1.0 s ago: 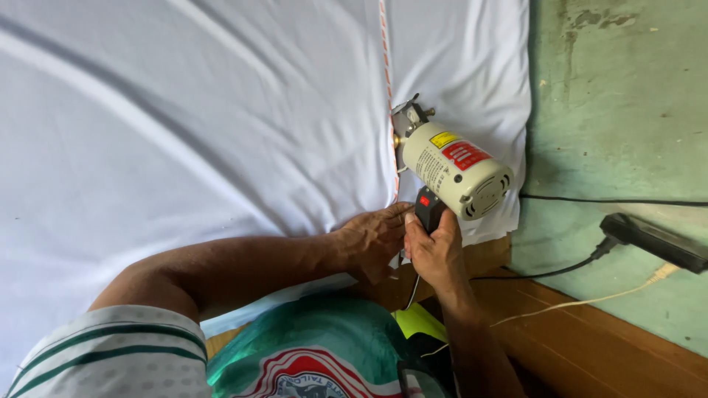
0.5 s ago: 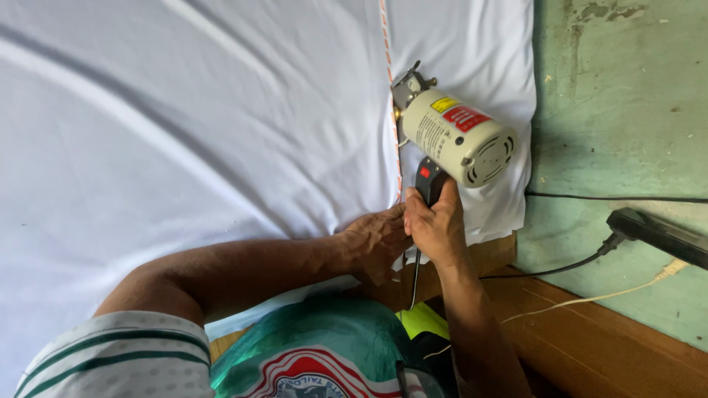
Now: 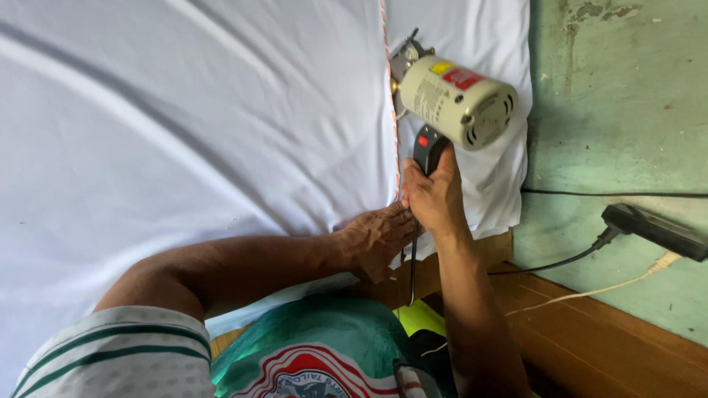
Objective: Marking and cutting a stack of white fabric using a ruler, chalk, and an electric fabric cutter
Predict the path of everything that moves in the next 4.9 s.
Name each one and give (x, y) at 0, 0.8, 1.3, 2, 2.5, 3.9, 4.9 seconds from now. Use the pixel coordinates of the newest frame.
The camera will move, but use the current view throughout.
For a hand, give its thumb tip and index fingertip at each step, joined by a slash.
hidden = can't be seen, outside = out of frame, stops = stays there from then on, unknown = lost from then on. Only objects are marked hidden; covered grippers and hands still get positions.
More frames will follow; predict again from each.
cream electric fabric cutter: (450, 102) (449, 49) (448, 15) outside outside outside outside
left hand: (393, 279)/(418, 231) (392, 278)/(425, 227) (393, 277)/(425, 228) (393, 278)/(428, 226) (401, 278)/(428, 229) (402, 261)/(429, 233) (415, 264)/(428, 240)
right hand: (406, 162)/(415, 157) (410, 118)/(415, 108) (410, 92)/(415, 82) (405, 50)/(414, 37) (403, 17)/(411, 5) outside outside

